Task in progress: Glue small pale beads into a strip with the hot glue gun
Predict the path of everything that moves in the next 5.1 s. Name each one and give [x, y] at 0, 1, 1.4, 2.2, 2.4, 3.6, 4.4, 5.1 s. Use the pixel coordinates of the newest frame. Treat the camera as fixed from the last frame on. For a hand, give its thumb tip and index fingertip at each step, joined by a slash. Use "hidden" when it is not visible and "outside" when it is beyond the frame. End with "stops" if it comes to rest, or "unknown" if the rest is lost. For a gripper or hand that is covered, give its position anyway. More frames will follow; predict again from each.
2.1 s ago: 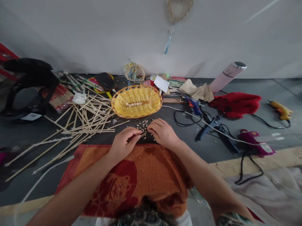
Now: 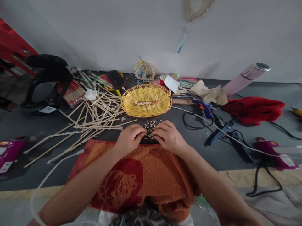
blue hot glue gun: [205, 108] [205, 108] [205, 108] [205, 108] [205, 108] [205, 108] [211, 97] [177, 123]
left hand: [144, 134]/[148, 133] [148, 136]/[149, 135] [148, 134]/[149, 131] [149, 134]/[150, 133] [149, 135]/[150, 133] [147, 133]/[148, 132] [147, 134]/[149, 131] [144, 129]/[145, 126]
right hand: [155, 135]/[153, 135] [168, 127]/[162, 125] [161, 126]/[158, 124] [156, 125]/[154, 124] [155, 126]/[154, 126] [176, 118]/[170, 113] [213, 104]/[213, 103] [176, 133]/[170, 132]

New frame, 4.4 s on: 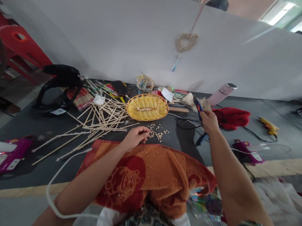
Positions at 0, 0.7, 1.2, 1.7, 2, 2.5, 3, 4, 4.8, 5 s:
blue hot glue gun: [199, 107] [173, 124] [168, 128] [168, 128] [167, 128] [168, 128] [169, 126] [190, 113] stops
right hand: [200, 112]/[200, 111] [173, 132]/[168, 132] [169, 135]/[165, 138] [168, 136]/[167, 139] [168, 136]/[167, 140] [169, 136]/[166, 139] [173, 133]/[167, 136] [190, 109]/[188, 115] [168, 122]/[164, 120] [159, 131]/[154, 130]

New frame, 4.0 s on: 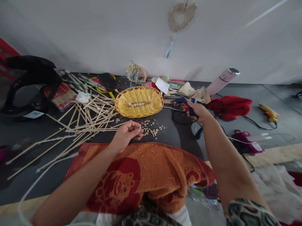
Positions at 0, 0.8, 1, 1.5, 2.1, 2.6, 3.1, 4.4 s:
left hand: [141, 129]/[140, 127] [140, 128]/[139, 126] [140, 128]/[139, 126] [140, 129]/[139, 127] [142, 132]/[142, 130] [142, 135]/[144, 132] stops
right hand: [188, 101]/[185, 108] [163, 117]/[158, 115] [154, 128]/[148, 127] [152, 129]/[149, 129] [149, 131]/[147, 130] [146, 135]/[144, 134] stops

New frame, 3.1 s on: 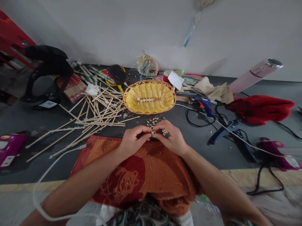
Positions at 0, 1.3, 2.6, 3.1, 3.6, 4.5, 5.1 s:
small strip of pale beads: [153, 132] [152, 133] [148, 128] [149, 128] [152, 130] stops
left hand: [151, 135]/[152, 132] [150, 135]/[153, 133] [148, 128]/[148, 125] [148, 130]/[148, 127] [149, 133]/[152, 130] stops
right hand: [154, 134]/[153, 131] [154, 134]/[154, 133] [158, 131]/[154, 131] [159, 129]/[156, 127] [156, 132]/[152, 130] stops

